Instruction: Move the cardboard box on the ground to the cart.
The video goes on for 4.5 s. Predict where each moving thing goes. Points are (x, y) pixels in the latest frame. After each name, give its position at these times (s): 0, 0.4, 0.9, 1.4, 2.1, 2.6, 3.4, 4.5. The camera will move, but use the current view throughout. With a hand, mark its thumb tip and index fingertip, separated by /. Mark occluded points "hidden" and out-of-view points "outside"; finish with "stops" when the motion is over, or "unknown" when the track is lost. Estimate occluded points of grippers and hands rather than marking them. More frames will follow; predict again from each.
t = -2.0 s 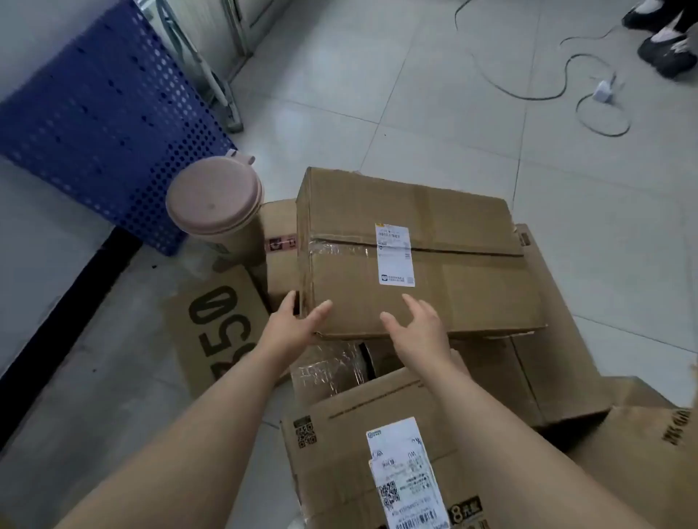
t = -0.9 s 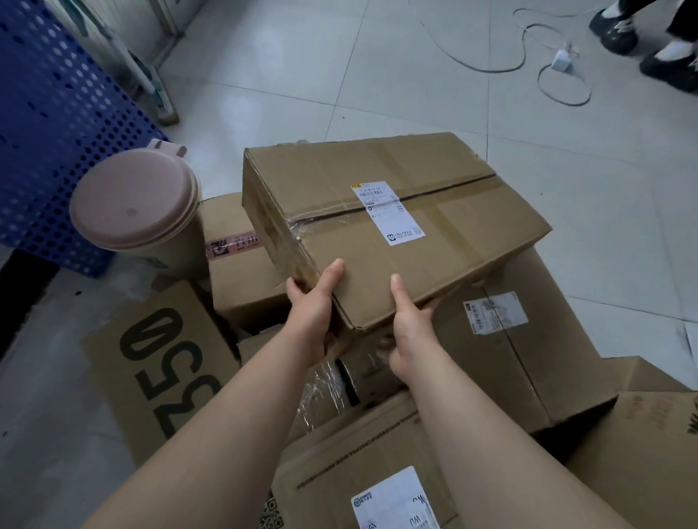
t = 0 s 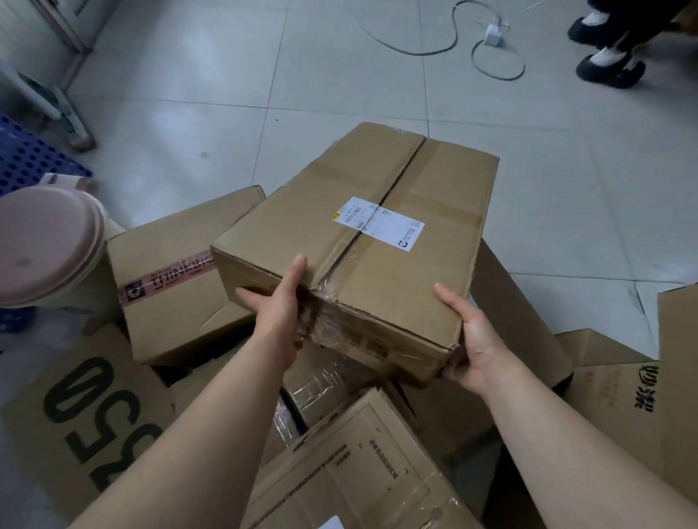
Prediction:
flat taped cardboard box with white label: (365, 240) (421, 249) (437, 259) (482, 190) hidden hidden hidden hidden
left hand: (303, 255)/(246, 286) (337, 293)/(297, 267) (370, 318)/(323, 264) (363, 300)/(272, 208) unknown
right hand: (431, 291)/(419, 299) (495, 308)/(483, 309) (492, 329)/(527, 309) (555, 314)/(602, 274) unknown

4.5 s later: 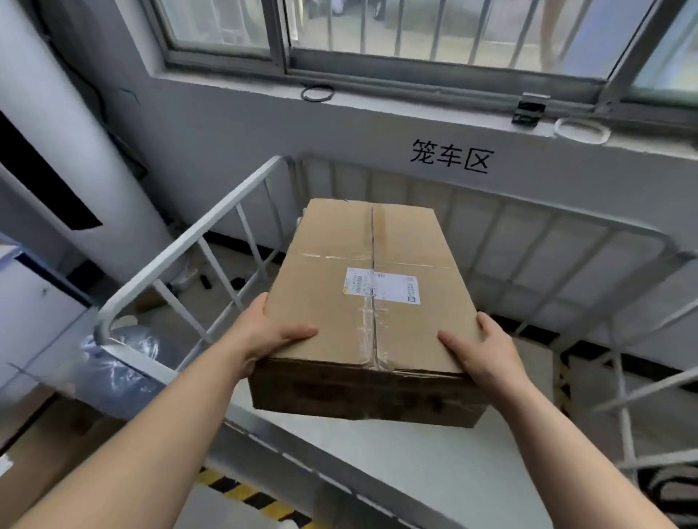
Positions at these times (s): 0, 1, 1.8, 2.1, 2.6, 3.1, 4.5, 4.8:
flat taped cardboard box with white label: (371, 300) (312, 302) (309, 317) (309, 322) (310, 324) (305, 324) (315, 309) (315, 309)
left hand: (319, 325)/(292, 298) (282, 312)/(272, 298) (274, 343)/(266, 322) (271, 353)/(263, 331) (268, 364)/(260, 336) (262, 363)/(253, 337) (422, 345)/(442, 321) outside
right hand: (439, 326)/(475, 309) (342, 324)/(362, 323) (319, 357)/(345, 350) (315, 366)/(340, 355) (316, 376)/(339, 359) (311, 378)/(333, 360) (478, 440)/(523, 438) outside

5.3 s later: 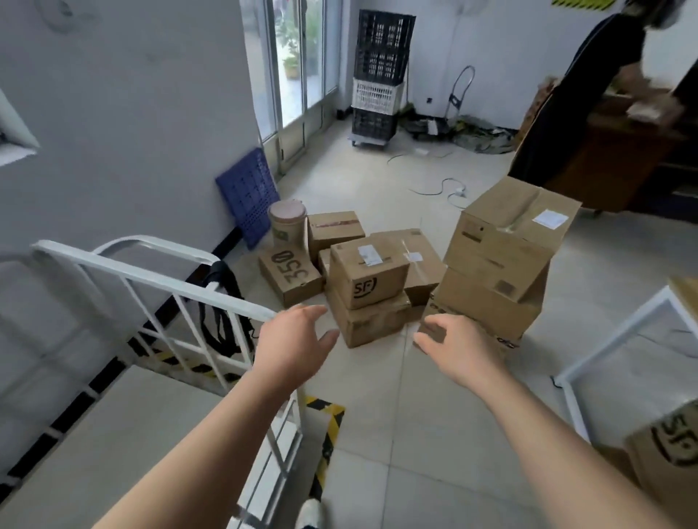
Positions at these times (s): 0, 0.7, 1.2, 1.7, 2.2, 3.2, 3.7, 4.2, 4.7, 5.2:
cardboard box with red 40 print: (513, 235) (513, 235) (513, 235) (513, 232) (502, 231) (395, 204) (366, 221) (366, 236) (368, 240) (355, 243)
left hand: (339, 324)/(325, 298) (443, 231)/(437, 229) (490, 208)/(477, 199) (486, 208)/(473, 196) (488, 210)/(465, 195) (395, 184)/(371, 178) (374, 202)/(348, 199) (381, 227)/(350, 221) (383, 234)/(357, 220) (452, 228)/(441, 218)
right hand: (415, 330)/(424, 314) (516, 253)/(525, 257) (558, 222)/(564, 231) (542, 226)/(561, 229) (528, 219)/(549, 218) (422, 184)/(433, 181) (397, 198)/(405, 194) (407, 217)/(413, 208) (414, 229)/(419, 220) (470, 237)/(479, 235)

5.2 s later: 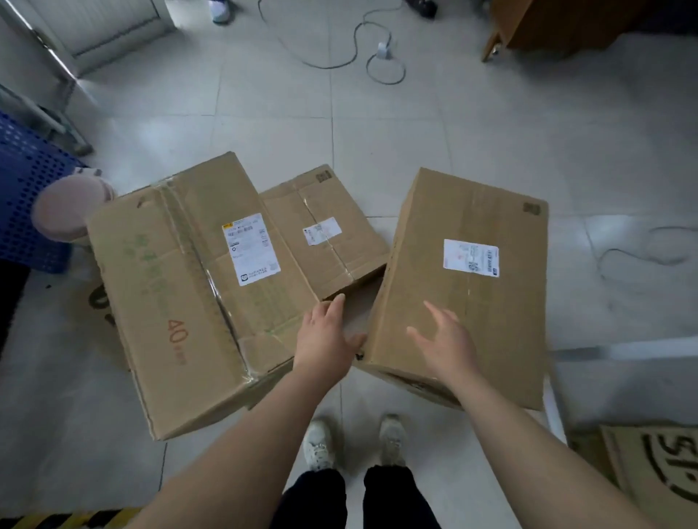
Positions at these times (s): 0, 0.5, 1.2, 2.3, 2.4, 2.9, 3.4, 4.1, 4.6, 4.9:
large cardboard box with corner QR code: (464, 284) (464, 284) (464, 279) (388, 164) (312, 170) hidden hidden hidden hidden outside
left hand: (364, 327)/(338, 287) (420, 357)/(396, 315) (444, 332)/(390, 282) (351, 401)/(115, 325) (260, 474)/outside unknown
right hand: (409, 325)/(426, 299) (494, 368)/(524, 345) (512, 345)/(548, 321) (588, 354)/(668, 221) (536, 389)/(620, 220) unknown

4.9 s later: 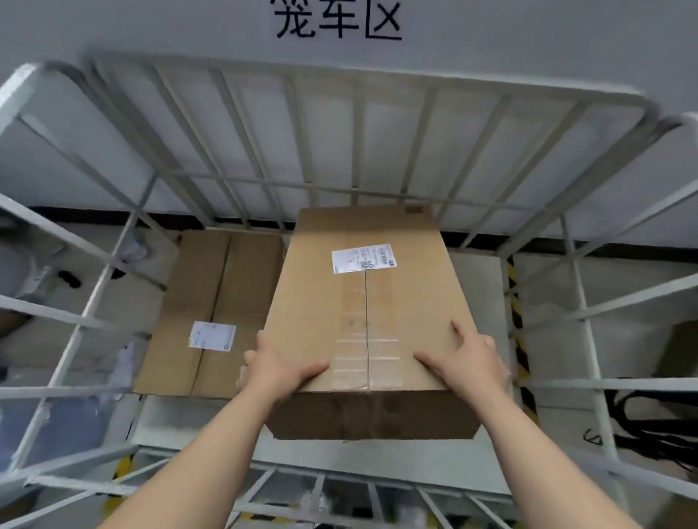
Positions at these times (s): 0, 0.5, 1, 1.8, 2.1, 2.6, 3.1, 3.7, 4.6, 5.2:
large cardboard box with corner QR code: (368, 311) (344, 315) (330, 315) (330, 321) stops
left hand: (327, 358)/(269, 336) (317, 365)/(274, 346) (303, 382)/(258, 354) (299, 367)/(290, 353) (335, 334)/(329, 317) (616, 462)/(597, 394) unknown
right hand: (413, 346)/(453, 318) (376, 357)/(412, 333) (356, 377)/(388, 345) (363, 379)/(376, 359) (404, 362)/(414, 342) outside unknown

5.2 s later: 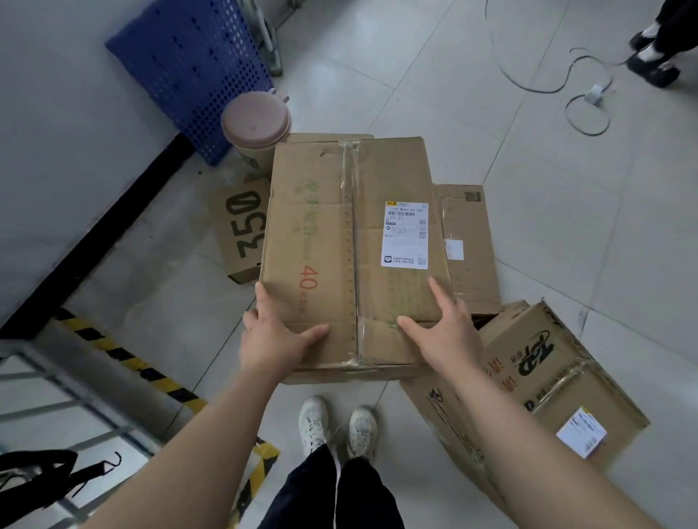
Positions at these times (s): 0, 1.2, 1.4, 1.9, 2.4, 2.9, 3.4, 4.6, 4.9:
cardboard box with red 40 print: (351, 253) outside outside hidden hidden hidden hidden outside outside
right hand: (400, 316)/(433, 276) outside unknown

